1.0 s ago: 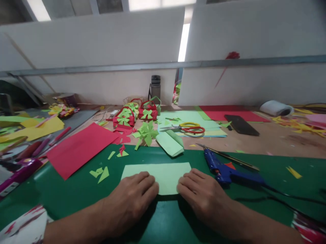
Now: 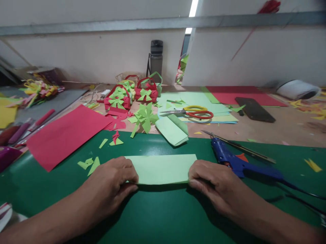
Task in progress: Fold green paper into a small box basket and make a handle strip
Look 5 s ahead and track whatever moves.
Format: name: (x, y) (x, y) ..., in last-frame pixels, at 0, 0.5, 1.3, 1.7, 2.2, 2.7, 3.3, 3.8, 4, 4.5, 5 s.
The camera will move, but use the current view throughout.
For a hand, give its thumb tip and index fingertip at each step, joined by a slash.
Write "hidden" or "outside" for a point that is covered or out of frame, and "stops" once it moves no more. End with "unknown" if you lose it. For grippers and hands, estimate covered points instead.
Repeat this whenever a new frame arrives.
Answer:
light green paper sheet: (162, 169) (162, 179) (156, 179) (159, 180) (160, 178) (160, 178) (158, 179) (163, 179) (164, 179) (163, 179) (160, 180)
left hand: (135, 178)/(133, 188) (131, 181)/(127, 192) (179, 240)/(179, 188) (166, 212)/(175, 181) (168, 222)/(172, 181) (172, 235)/(172, 179) (169, 238)/(176, 186) (162, 214)/(177, 188) (166, 215)/(178, 189) (162, 213)/(178, 190) (166, 217)/(183, 196)
right hand: (192, 177)/(198, 189) (193, 184)/(203, 194) (186, 173)/(192, 185) (184, 171)/(190, 182) (184, 170)/(193, 182) (183, 170)/(193, 181) (186, 171)/(191, 179) (200, 173)/(196, 174) (199, 173)/(196, 175) (197, 172)/(194, 174) (197, 171)/(195, 172)

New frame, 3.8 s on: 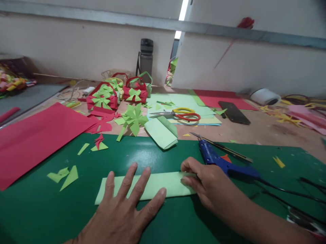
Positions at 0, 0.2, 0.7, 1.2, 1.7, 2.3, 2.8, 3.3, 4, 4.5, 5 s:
light green paper sheet: (152, 186) (152, 185) (152, 185) (148, 186) (148, 185) (155, 184) (148, 185) (144, 180) (142, 178) (139, 178) (145, 179)
left hand: (150, 225)/(166, 194) (155, 225)/(167, 195) (150, 224)/(167, 196) (155, 228)/(172, 202) (166, 234)/(174, 193) (161, 239)/(163, 189) (94, 243)/(100, 189) outside/(158, 185) outside/(166, 190) (88, 217)/(102, 190) (127, 217)/(143, 196)
right hand: (188, 176)/(184, 177) (188, 176)/(185, 178) (186, 175)/(183, 177) (185, 174)/(183, 176) (193, 170)/(182, 167) (179, 241)/(167, 197) (174, 241)/(167, 196) (165, 238)/(167, 185) (177, 194)/(171, 192) (183, 194)/(170, 189) (171, 192)/(155, 192)

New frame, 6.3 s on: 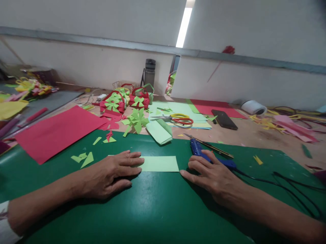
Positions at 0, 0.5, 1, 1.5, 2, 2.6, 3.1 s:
light green paper sheet: (149, 163) (158, 163) (153, 163) (146, 163) (152, 163) (155, 159) (152, 159)
slim utility knife: (211, 147) (211, 147) (211, 147) (211, 147) (211, 147) (204, 142) hidden
left hand: (130, 182)/(145, 174) (153, 203)/(165, 176) (139, 186)/(147, 176) (111, 180)/(120, 174) (131, 192)/(149, 171) (154, 197)/(170, 169) (144, 169)/(154, 153)
right hand: (200, 178)/(181, 174) (178, 175)/(164, 174) (178, 175)/(164, 173) (180, 174)/(163, 172) (179, 176)/(163, 172) (208, 145)/(207, 138) unknown

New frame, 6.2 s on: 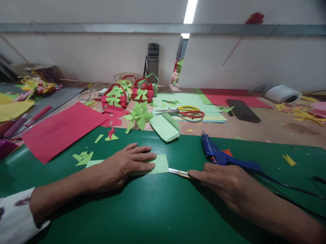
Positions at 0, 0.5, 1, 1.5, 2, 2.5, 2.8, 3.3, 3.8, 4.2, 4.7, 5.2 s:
light green paper sheet: (133, 165) (132, 166) (133, 165) (133, 165) (132, 165) (131, 166) (130, 166) (145, 171) (141, 172) (142, 172) (142, 171) (144, 170)
slim utility knife: (182, 174) (181, 175) (181, 175) (181, 174) (176, 176) (167, 175) (162, 175) (178, 170) (178, 171) (175, 173) (164, 177) (145, 184)
left hand: (135, 169)/(158, 168) (137, 169)/(158, 168) (142, 195)/(163, 164) (142, 186)/(162, 165) (143, 187)/(161, 165) (142, 187)/(161, 164) (142, 185)/(161, 164) (164, 185)/(173, 159) (137, 170)/(159, 166) (136, 171)/(160, 165) (135, 171)/(159, 165) (132, 174)/(157, 165)

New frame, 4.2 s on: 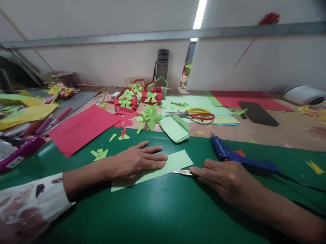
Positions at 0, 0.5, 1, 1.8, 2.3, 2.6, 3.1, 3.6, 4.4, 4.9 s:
light green paper sheet: (153, 170) (153, 169) (155, 168) (155, 167) (155, 169) (154, 168) (168, 168) (169, 167) (169, 163) (170, 159)
slim utility knife: (186, 173) (175, 176) (156, 181) (134, 187) (127, 189) (118, 202) (165, 149) (194, 137) (197, 140) (197, 140)
left hand: (147, 169)/(170, 164) (146, 169)/(169, 164) (143, 171)/(167, 164) (146, 171)/(167, 166) (147, 170)/(167, 166) (144, 170)/(167, 165) (157, 165)/(170, 161) (165, 177)/(166, 175) (156, 161)/(162, 154) (157, 156)/(162, 139)
right hand: (201, 176)/(191, 172) (190, 177)/(181, 176) (171, 183)/(163, 181) (151, 187)/(146, 189) (146, 190)/(143, 191) (143, 198)/(138, 199) (195, 159)/(179, 149) (197, 133)/(193, 126) (194, 156)/(192, 161) (199, 157)/(200, 162)

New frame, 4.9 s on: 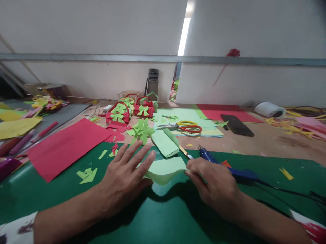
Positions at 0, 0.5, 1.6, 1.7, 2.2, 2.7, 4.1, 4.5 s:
light green paper sheet: (162, 176) (155, 188) (159, 179) (159, 187) (162, 186) stops
left hand: (149, 173)/(153, 156) (136, 189)/(143, 187) (132, 172)/(131, 180) (130, 177)/(132, 185) (159, 195)/(161, 198) (160, 184)/(155, 194) (158, 181)/(154, 191) (158, 182)/(153, 192)
right hand: (190, 172)/(190, 178) (185, 197)/(181, 203) (195, 184)/(185, 185) (196, 193)/(187, 198) (192, 189)/(188, 198) (190, 186)/(195, 197) (186, 184)/(192, 193) (186, 184)/(191, 192)

